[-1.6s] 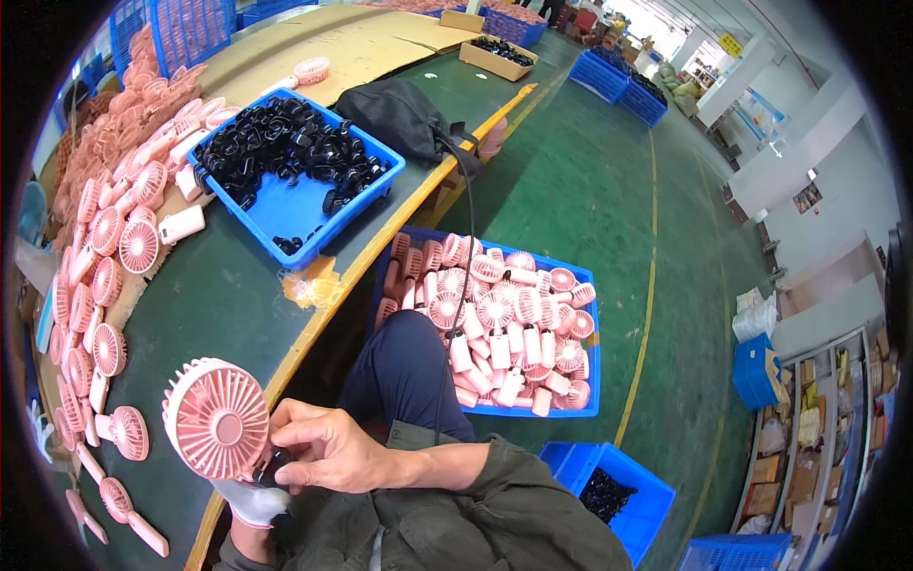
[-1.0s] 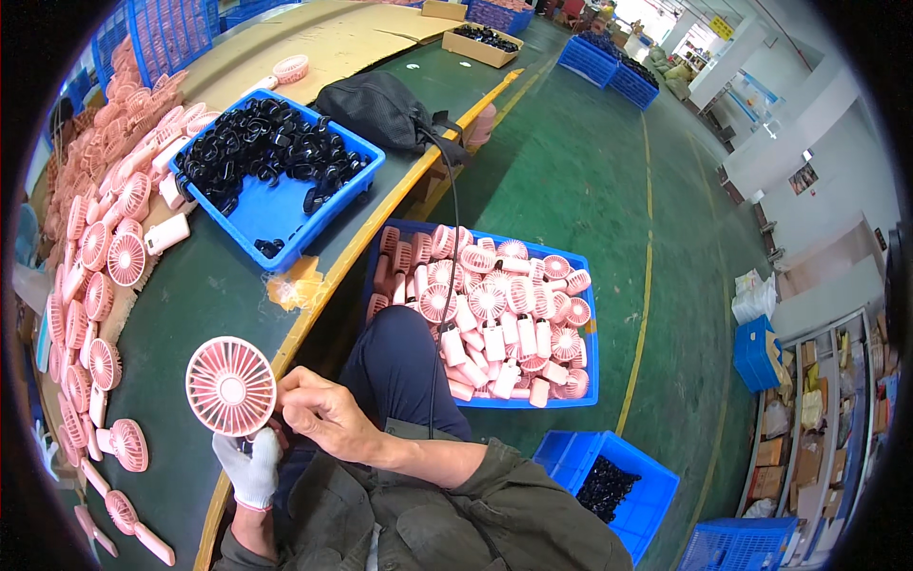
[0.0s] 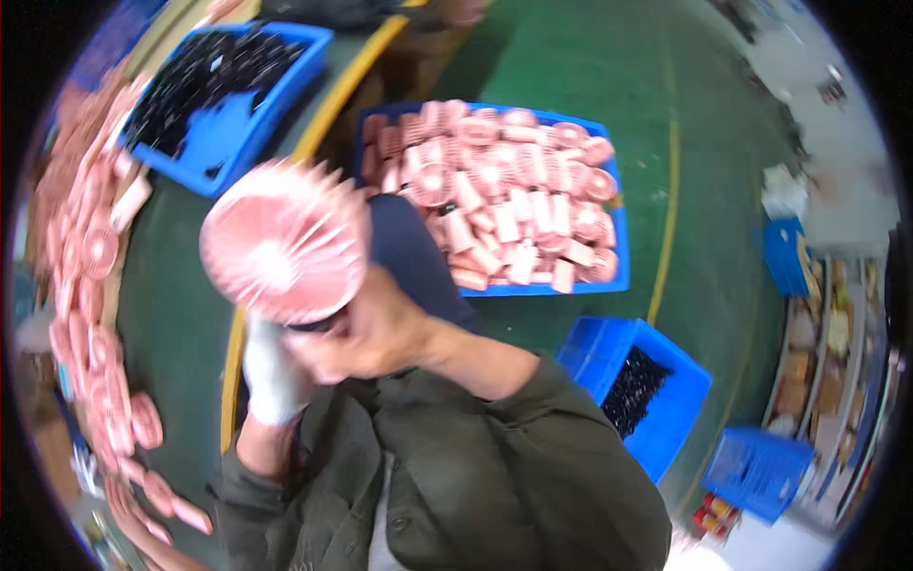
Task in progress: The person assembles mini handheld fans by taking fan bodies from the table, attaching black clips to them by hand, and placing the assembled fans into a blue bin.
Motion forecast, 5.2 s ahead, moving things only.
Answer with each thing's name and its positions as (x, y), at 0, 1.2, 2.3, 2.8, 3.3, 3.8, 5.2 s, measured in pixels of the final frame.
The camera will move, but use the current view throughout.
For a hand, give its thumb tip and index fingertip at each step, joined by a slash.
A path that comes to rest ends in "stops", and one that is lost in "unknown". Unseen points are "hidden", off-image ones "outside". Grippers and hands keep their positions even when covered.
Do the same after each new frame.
pink handheld fan: (292, 268) (633, 175) hidden hidden hidden hidden hidden
pink handheld fan: hidden hidden (156, 375) (198, 368) (177, 355) (149, 347) (218, 330)
black plastic clip: hidden hidden hidden (202, 103) (168, 185) (178, 359) hidden
left hand: (250, 294)/(284, 260) (299, 286)/(328, 279) (164, 399)/(146, 404) (209, 380)/(185, 384) (180, 369)/(183, 390) (180, 372)/(178, 348) (211, 358)/(231, 327)
right hand: (312, 350)/(279, 271) (570, 176)/(578, 183) (232, 112)/(236, 108) (215, 103)/(207, 96) (186, 215)/(177, 199) (200, 376)/(187, 350) (232, 353)/(220, 330)

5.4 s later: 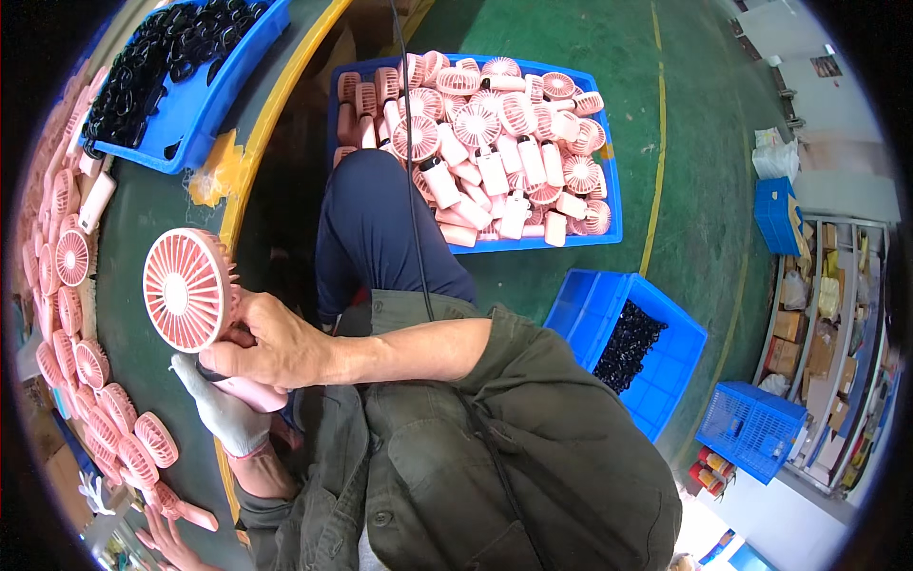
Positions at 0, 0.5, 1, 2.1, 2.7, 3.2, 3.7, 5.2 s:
pink handheld fan: (207, 321) (249, 272) (239, 272) (578, 212) (580, 224) (580, 224) hidden hidden
pink handheld fan: (154, 438) (154, 438) (154, 438) (154, 438) (154, 438) (154, 438) (154, 438) (174, 379)
black plastic clip: (213, 371) (245, 319) (273, 256) hidden hidden hidden hidden hidden
left hand: (174, 364)/(210, 317) (215, 314)/(280, 307) (307, 277)/(268, 253) (225, 288)/(191, 267) (230, 289)/(196, 269) (235, 288)/(202, 266) (230, 320)/(194, 299) (197, 396)/(172, 392)
right hand: (213, 367)/(190, 328) (244, 310)/(232, 279) (289, 261)/(236, 254) (573, 205)/(597, 201) (586, 172)/(601, 151) (614, 227)/(605, 206) (591, 200)/(588, 192) (172, 101)/(170, 100)

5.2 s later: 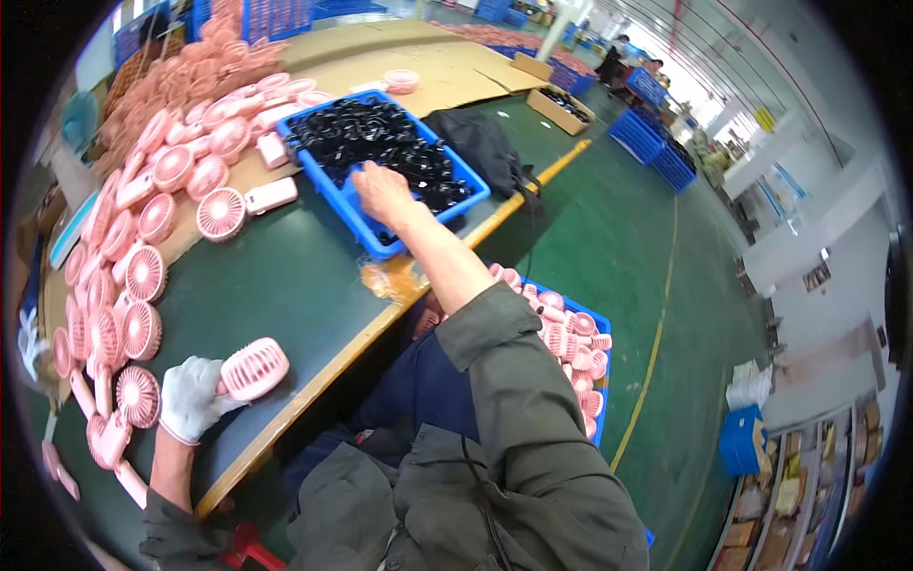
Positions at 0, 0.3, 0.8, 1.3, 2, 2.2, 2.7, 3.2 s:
pink handheld fan: (244, 374) (235, 357) (227, 348) (341, 391) (425, 379) (483, 377) (590, 404) hidden
black plastic clip: hidden (376, 264) (395, 420) (391, 437) (473, 421) hidden hidden hidden
left hand: (246, 402)/(219, 379) (232, 375)/(214, 364) (246, 375)/(249, 359) (344, 417)/(336, 396) (362, 361)/(385, 351) (461, 380)/(461, 368) (538, 567)/(579, 523) outside/(571, 566)
right hand: (370, 187)/(366, 183) (367, 277)/(369, 259) (401, 439)/(399, 411) (410, 434)/(394, 435) (445, 410)/(472, 358) (491, 401)/(518, 354) (586, 398)/(583, 397) (670, 376)/(667, 368)

